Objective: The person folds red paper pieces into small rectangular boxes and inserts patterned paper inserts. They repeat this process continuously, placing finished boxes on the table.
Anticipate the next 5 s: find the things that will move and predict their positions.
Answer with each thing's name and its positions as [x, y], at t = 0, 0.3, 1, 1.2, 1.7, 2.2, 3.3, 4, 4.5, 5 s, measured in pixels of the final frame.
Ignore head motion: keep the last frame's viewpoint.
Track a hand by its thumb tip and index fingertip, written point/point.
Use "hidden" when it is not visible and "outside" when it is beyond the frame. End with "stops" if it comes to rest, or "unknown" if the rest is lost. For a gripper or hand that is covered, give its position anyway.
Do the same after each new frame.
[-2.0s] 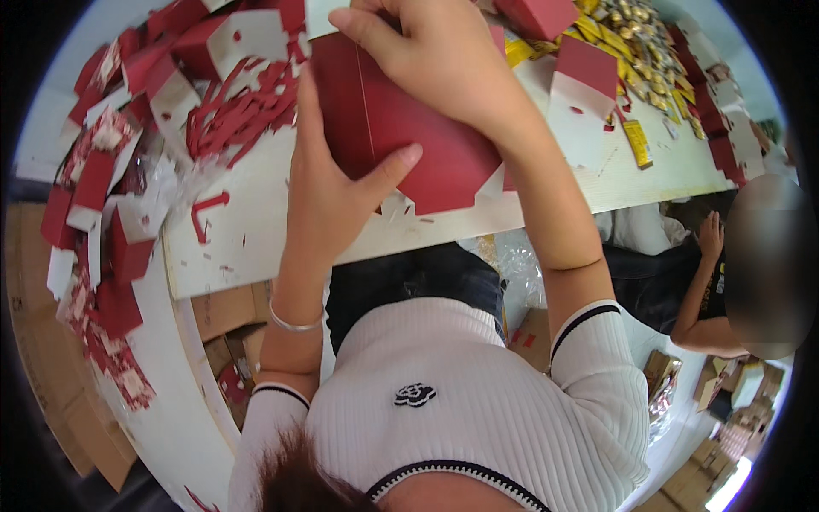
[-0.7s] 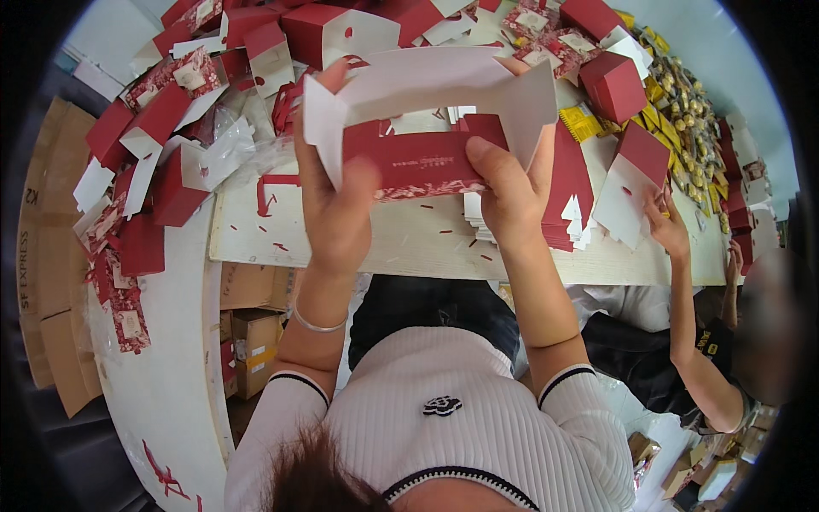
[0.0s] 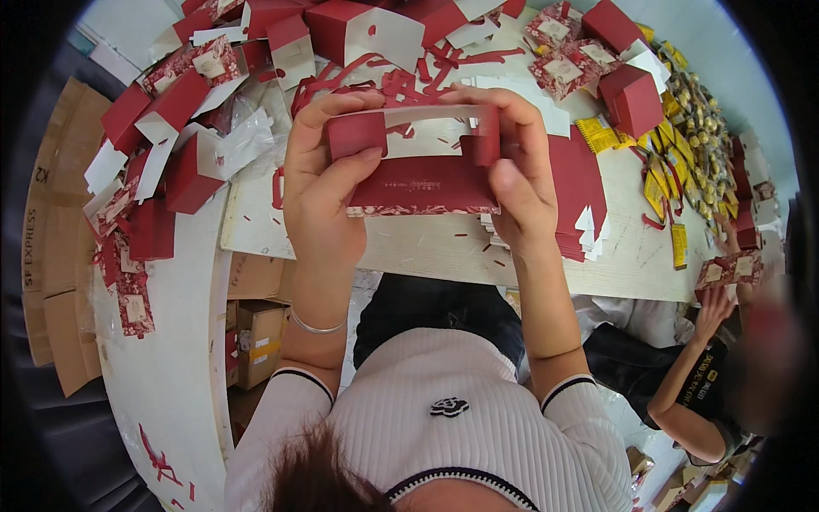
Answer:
red gift box with floral lid: [416, 160] [422, 163] [427, 145] [422, 148] [422, 170] [430, 133] [431, 171] [410, 215] [434, 216] [405, 112]
left hand: [368, 155]/[353, 97] [379, 153]/[367, 114] [393, 151]/[399, 129] [391, 154]/[392, 122] [357, 172]/[361, 151] [347, 219]/[361, 183] [392, 169]/[412, 162] [391, 227]/[388, 206] [359, 222]/[391, 243] [300, 200]/[374, 228]
right hand: [488, 175]/[478, 91] [478, 169]/[474, 104] [463, 148]/[449, 99] [465, 158]/[448, 115] [529, 105]/[502, 54] [447, 159]/[443, 146] [540, 169]/[508, 159] [413, 214]/[412, 197] [422, 108]/[410, 96] [414, 108]/[403, 95]

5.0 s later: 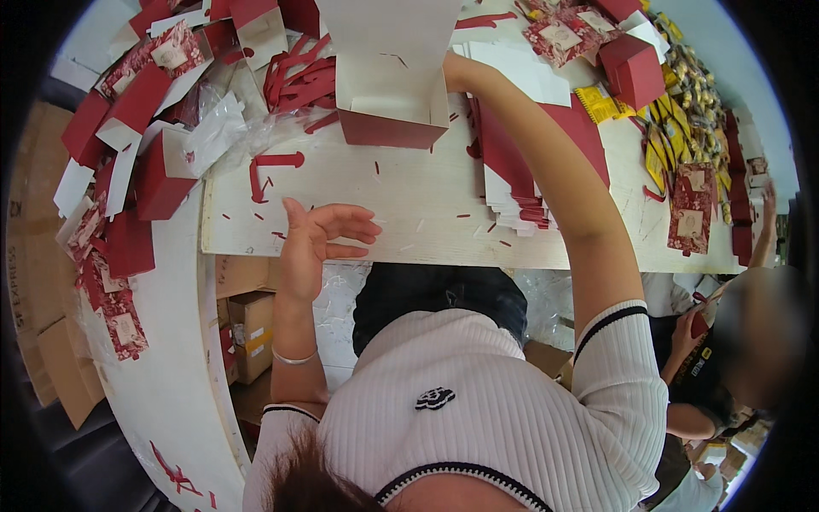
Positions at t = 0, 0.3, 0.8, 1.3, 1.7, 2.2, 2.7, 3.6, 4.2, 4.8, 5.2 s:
red gift box with floral lid: [392, 83] [367, 114] [445, 212] [445, 212] [445, 212] [445, 212] [442, 214] [430, 209] [435, 209] [431, 251] [570, 200]
red paper handle strip: hidden hidden [532, 105] [468, 261] [496, 269] [484, 266] [471, 201] hidden hidden [442, 149] hidden
left hand: [283, 196]/[368, 216] [292, 178]/[375, 186] [350, 198]/[352, 188] [454, 239]/[448, 202] [490, 285]/[494, 251] [475, 278]/[480, 265] [401, 243]/[403, 245] [427, 224]/[434, 217] [429, 216]/[438, 213] [375, 220]/[369, 185] [413, 144]/[417, 123]
right hand: [401, 79]/[388, 65] [386, 88]/[378, 70] [498, 123]/[505, 113] [495, 273]/[480, 272] [499, 281]/[495, 285] [481, 269]/[486, 264] [480, 200]/[479, 194] [452, 205]/[446, 196] [451, 189]/[444, 179] [441, 146]/[414, 102] [608, 219]/[597, 141]

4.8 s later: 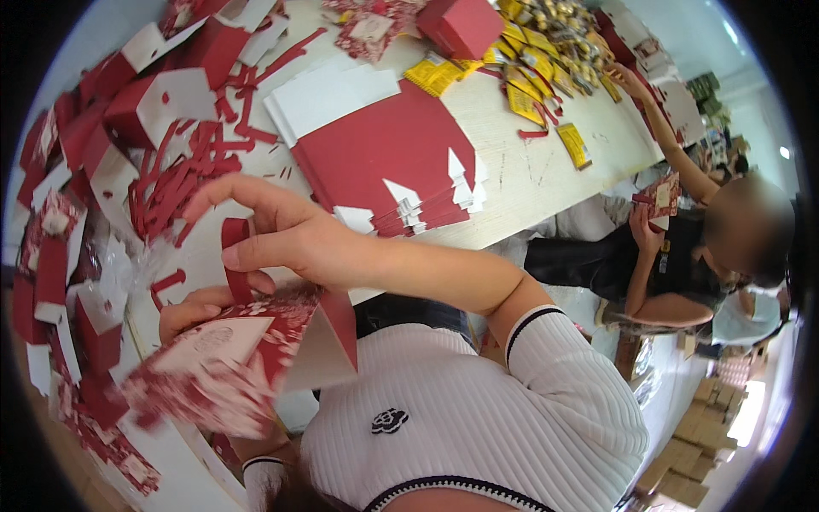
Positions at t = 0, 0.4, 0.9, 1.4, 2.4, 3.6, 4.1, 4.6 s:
red gift box with floral lid: [250, 352] [384, 221] [558, 76] stops
red gift box with floral lid: [377, 147] [377, 147] [371, 158] [353, 135] [288, 209] [251, 235] [254, 223] [242, 211]
left hand: [224, 327]/[211, 298] [234, 239]/[240, 208] [383, 217]/[335, 165] [384, 207]/[295, 144] [271, 266]/[158, 145] [210, 238]/[182, 211] [230, 227]/[222, 216] [288, 270]/[270, 297]
right hand: [228, 252]/[200, 219] [449, 214]/[421, 127] [354, 114]/[362, 105] [337, 99]/[360, 96] [347, 253]/[328, 95] [315, 181]/[270, 134] [301, 185]/[256, 165] [334, 100]/[298, 98]

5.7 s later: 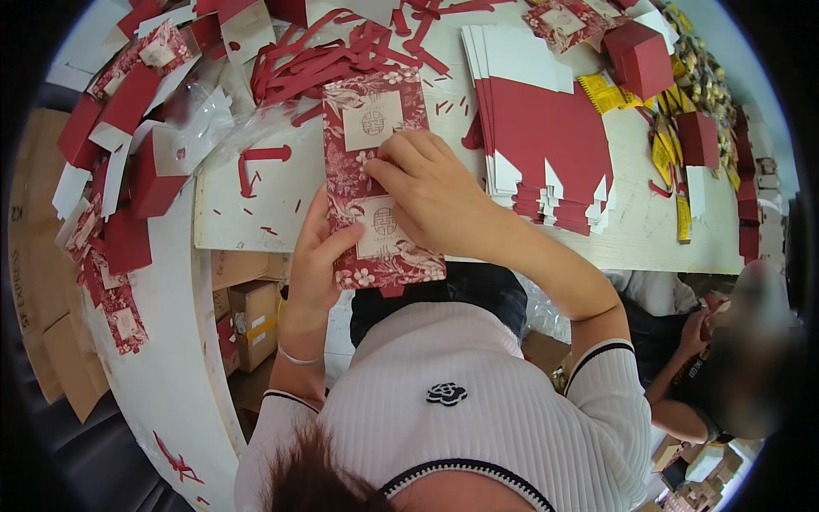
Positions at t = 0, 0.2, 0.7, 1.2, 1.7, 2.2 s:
red gift box with floral lid: [380, 177] [362, 167] [375, 155] stops
red paper handle strip: hidden hidden [416, 37] [435, 151] [458, 140] [411, 188]
left hand: [362, 226]/[350, 169] [373, 217]/[346, 166] [299, 199]/[320, 205] [388, 165]/[387, 155] [389, 193]/[410, 174] [388, 194]/[385, 153]
right hand: [396, 201]/[377, 172] [398, 181]/[380, 162] [430, 53]/[439, 47] [449, 113]/[422, 119] [546, 80]/[502, 87] [426, 182]/[413, 140]

